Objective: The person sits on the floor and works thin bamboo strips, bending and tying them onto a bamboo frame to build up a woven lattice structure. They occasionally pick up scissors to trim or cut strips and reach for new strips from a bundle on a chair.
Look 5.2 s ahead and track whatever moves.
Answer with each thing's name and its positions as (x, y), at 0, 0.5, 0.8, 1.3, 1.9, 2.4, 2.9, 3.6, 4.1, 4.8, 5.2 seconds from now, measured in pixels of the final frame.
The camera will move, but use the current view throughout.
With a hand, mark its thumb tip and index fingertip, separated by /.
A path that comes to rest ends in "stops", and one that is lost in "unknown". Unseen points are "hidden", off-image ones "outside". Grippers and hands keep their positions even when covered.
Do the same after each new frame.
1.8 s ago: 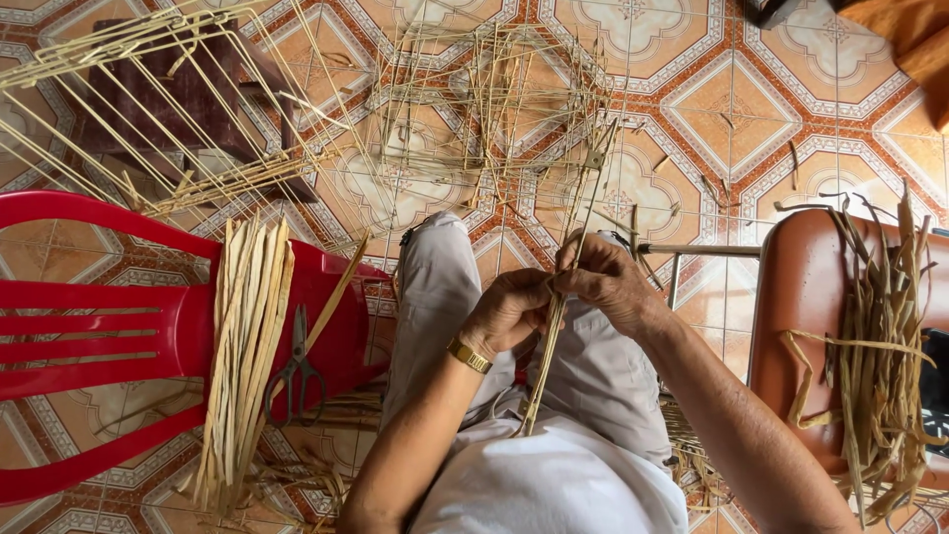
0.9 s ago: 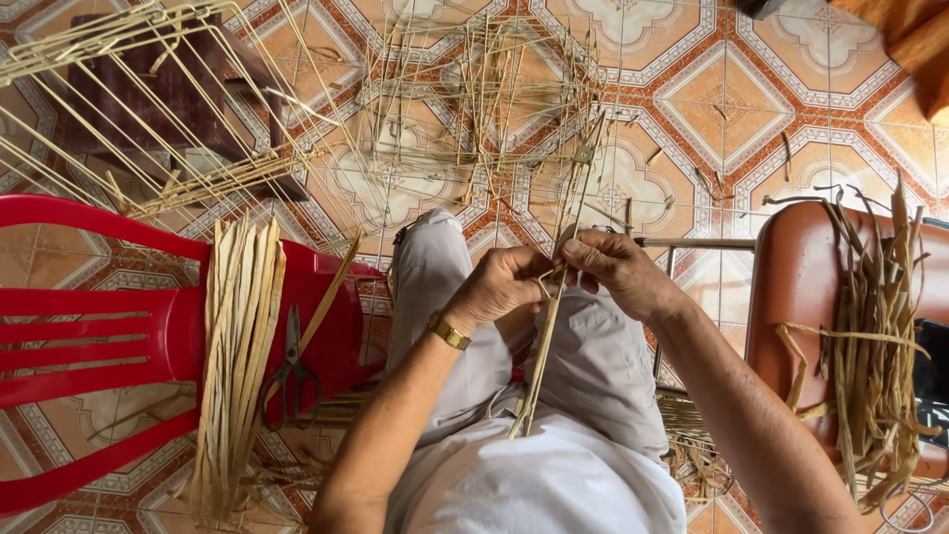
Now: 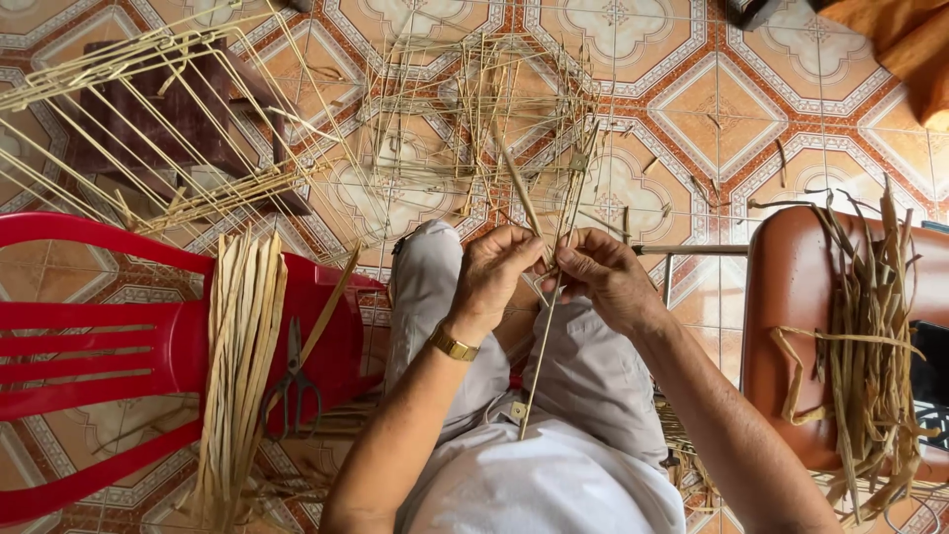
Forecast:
wire frame with small metal tabs: (558, 282) (558, 282) (555, 290) (555, 288) (568, 293) (581, 295) (588, 294) (578, 293) (567, 285) (545, 282) (544, 279)
flat dried tying strip: (520, 193) (514, 186) (605, 242) (569, 288) (529, 274) (591, 277) (603, 302) (575, 241) (564, 180) (566, 232) (567, 232)
left hand: (542, 244)/(547, 252) (521, 235)/(525, 240) (543, 281)/(543, 287) (542, 314)/(537, 305) (552, 288)/(560, 290) (577, 296)/(584, 290) (580, 257)/(583, 258) (537, 232)/(517, 236) (581, 196)/(578, 200) (558, 257)/(548, 216) (556, 253)/(554, 239)
right hand: (567, 252)/(560, 253) (565, 256)/(563, 260) (585, 259)/(580, 267) (555, 287)/(558, 279) (567, 284)/(584, 283) (595, 287)/(597, 283) (605, 293)/(603, 293) (591, 284)/(587, 278) (590, 268)/(585, 261) (577, 270)/(566, 267) (565, 268)/(560, 264)

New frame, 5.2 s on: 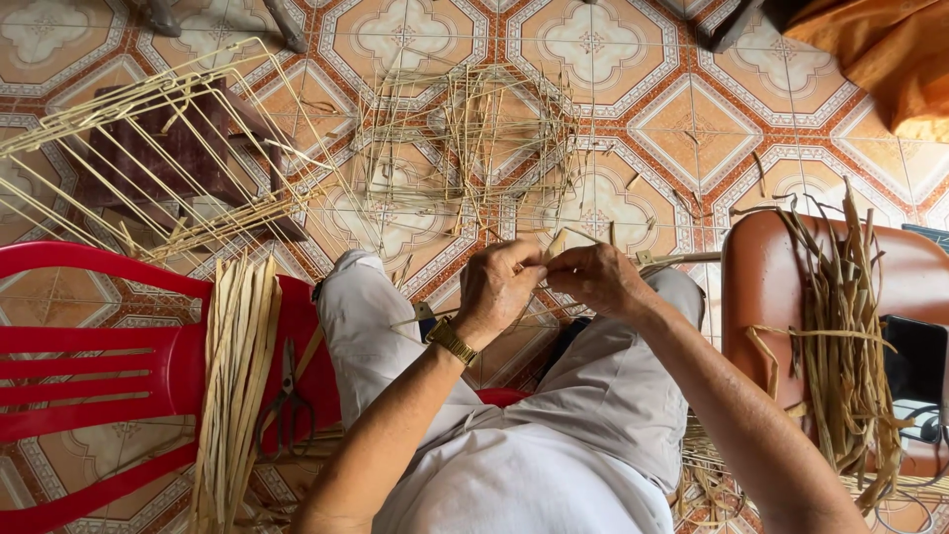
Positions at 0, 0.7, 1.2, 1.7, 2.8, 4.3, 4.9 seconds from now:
flat dried tying strip: (553, 248) (526, 259) (545, 284) (500, 278) (506, 311) (530, 270) (499, 275)
left hand: (543, 269)/(540, 255) (528, 291)/(527, 266) (535, 308)/(551, 292) (452, 248)/(455, 262) (530, 278)/(547, 277) (496, 265)/(505, 247) (450, 250)/(447, 256)

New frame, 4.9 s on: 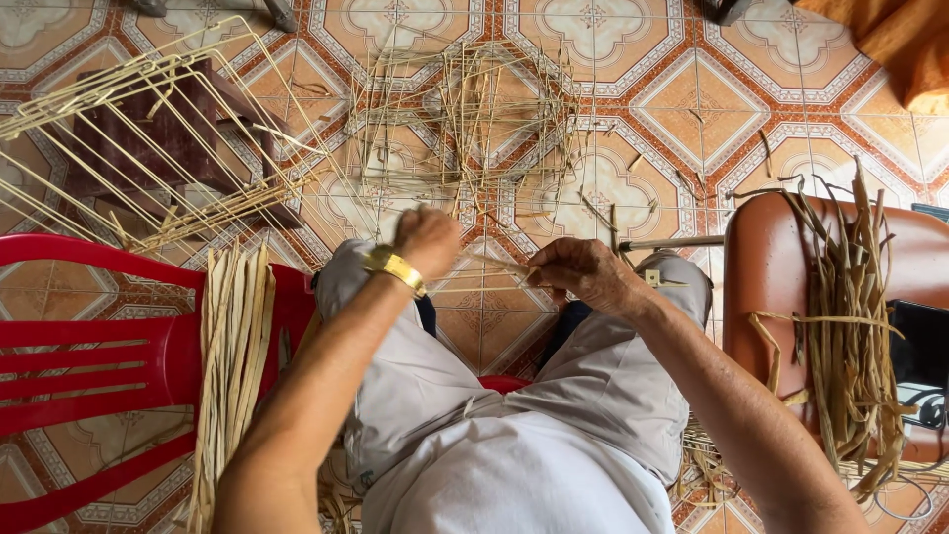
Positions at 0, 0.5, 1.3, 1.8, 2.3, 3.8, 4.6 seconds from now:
flat dried tying strip: (497, 264) (509, 257) (508, 260) (507, 252) (513, 262) (511, 271) (516, 271)
left hand: (446, 239)/(444, 245) (488, 247)/(478, 254) (499, 254)/(501, 260) (513, 261)/(506, 267) (505, 263)/(499, 267) (521, 309)/(521, 319) (516, 279)/(520, 280)
right hand: (538, 276)/(532, 272) (538, 250)/(528, 247) (528, 251)/(518, 249) (527, 251)/(516, 253) (526, 261)/(517, 259) (518, 272)/(513, 263) (527, 275)/(516, 267)

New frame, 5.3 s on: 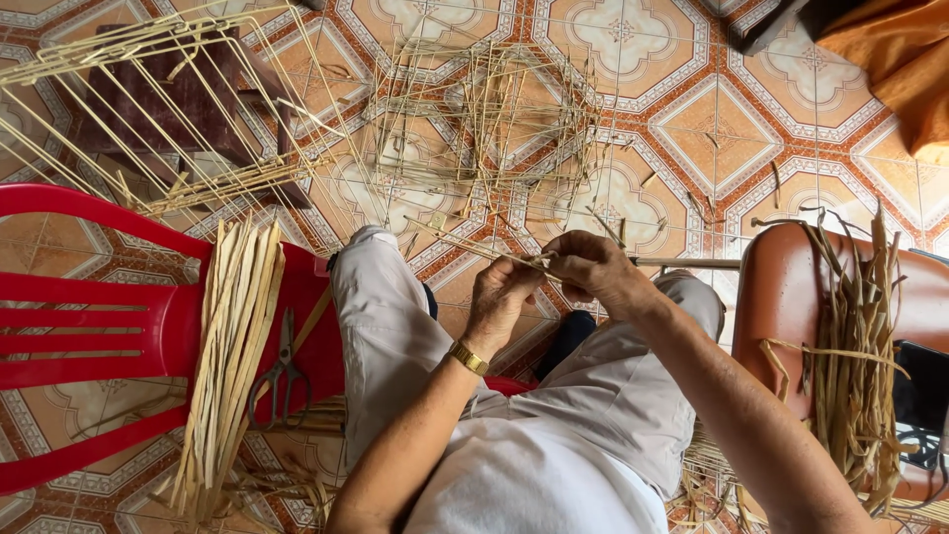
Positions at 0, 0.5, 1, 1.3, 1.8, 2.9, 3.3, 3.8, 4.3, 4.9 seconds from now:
wire frame with small metal tabs: (537, 267) (539, 266) (538, 269) (538, 270) (537, 270) (533, 267) (539, 263) (525, 266) (516, 264) (509, 261)
flat dried tying strip: (540, 263) (544, 263) (544, 266) (544, 267) (543, 270) (547, 269) (558, 260) (519, 257) (511, 237) (496, 232)
left hand: (538, 272)/(541, 268) (542, 274)/(546, 265) (538, 273)/(543, 266) (537, 271)/(542, 275) (537, 281)/(538, 259) (518, 269)/(517, 272) (507, 263)/(502, 273) (504, 233)/(501, 230) (483, 219)/(501, 202) (471, 231)/(473, 224)
right hand: (551, 263)/(549, 264) (554, 259)/(555, 262) (549, 268)/(550, 263) (547, 267)/(551, 269) (555, 256)/(552, 264) (560, 228)/(544, 250) (605, 194)/(549, 230) (526, 263)/(516, 256) (522, 250)/(517, 251) (517, 242)/(515, 243)

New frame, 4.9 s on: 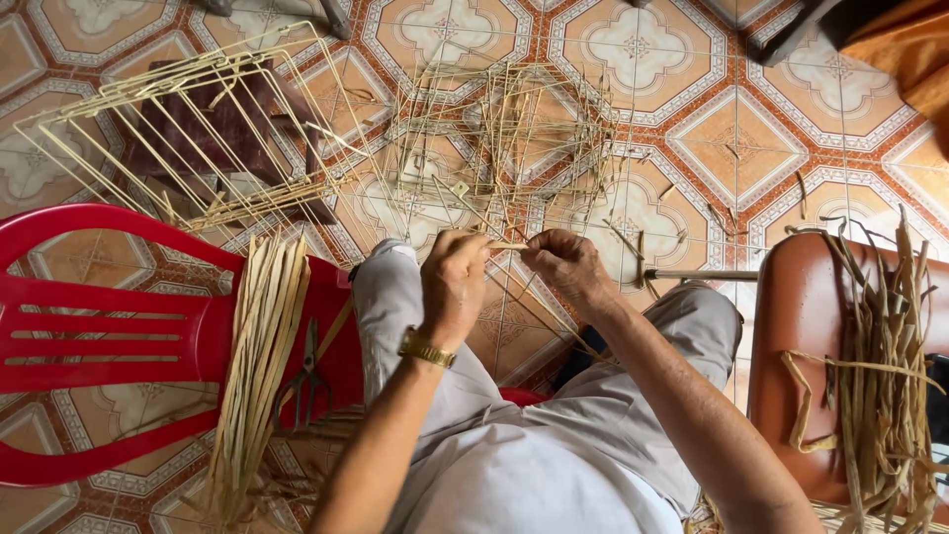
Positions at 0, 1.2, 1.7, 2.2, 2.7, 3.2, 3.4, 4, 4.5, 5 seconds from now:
flat dried tying strip: (509, 246) (514, 241) (510, 246) (537, 266) (523, 271) (529, 256) (533, 255) (538, 252) stops
black-handled scissors: (308, 371) (308, 371) (308, 371) (308, 371) (308, 371) (308, 371) (306, 369) (300, 412) (499, 352) (501, 334)
left hand: (484, 246)/(487, 238) (505, 238)/(500, 226) (508, 252)/(503, 243) (546, 308)/(551, 315) (543, 307)/(546, 304) (326, 395)/(314, 387) (329, 401)/(314, 397) (335, 414)/(318, 397) (512, 363)/(537, 351) (522, 344)/(537, 338)
right hand: (530, 256)/(528, 257) (523, 253)/(521, 256) (537, 256)/(531, 253) (540, 261)/(536, 252) (530, 301)/(520, 262) (549, 252)/(544, 249) (547, 253)/(547, 251) (551, 251)/(549, 259) (563, 243)/(558, 247) (565, 243)/(558, 246)

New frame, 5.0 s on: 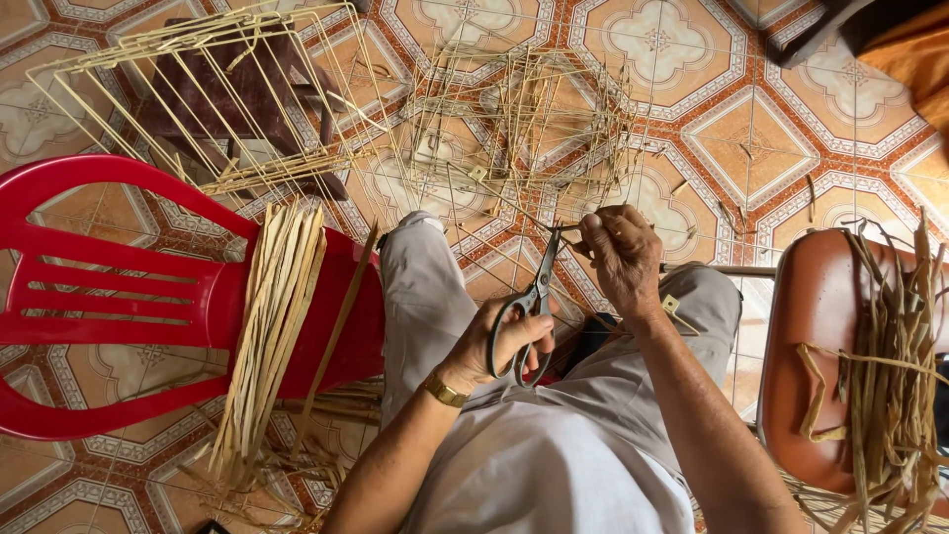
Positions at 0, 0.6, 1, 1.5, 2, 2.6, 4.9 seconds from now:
wire frame with small metal tabs: (546, 249) (590, 253) (608, 227) (594, 93) (522, 124) stops
black-handled scissors: (535, 300) (426, 290) (425, 261) (443, 240) (362, 260) (284, 279) (289, 327)
left hand: (543, 319)/(556, 315) (446, 316)/(450, 299) (443, 302)/(444, 285) (454, 304)/(458, 295) unknown
right hand: (591, 220)/(582, 224) (606, 246)/(602, 202) (701, 174)/(688, 153) (686, 45)/(699, 19) (535, 61)/(537, 47) (310, 53)/(266, 13) unknown

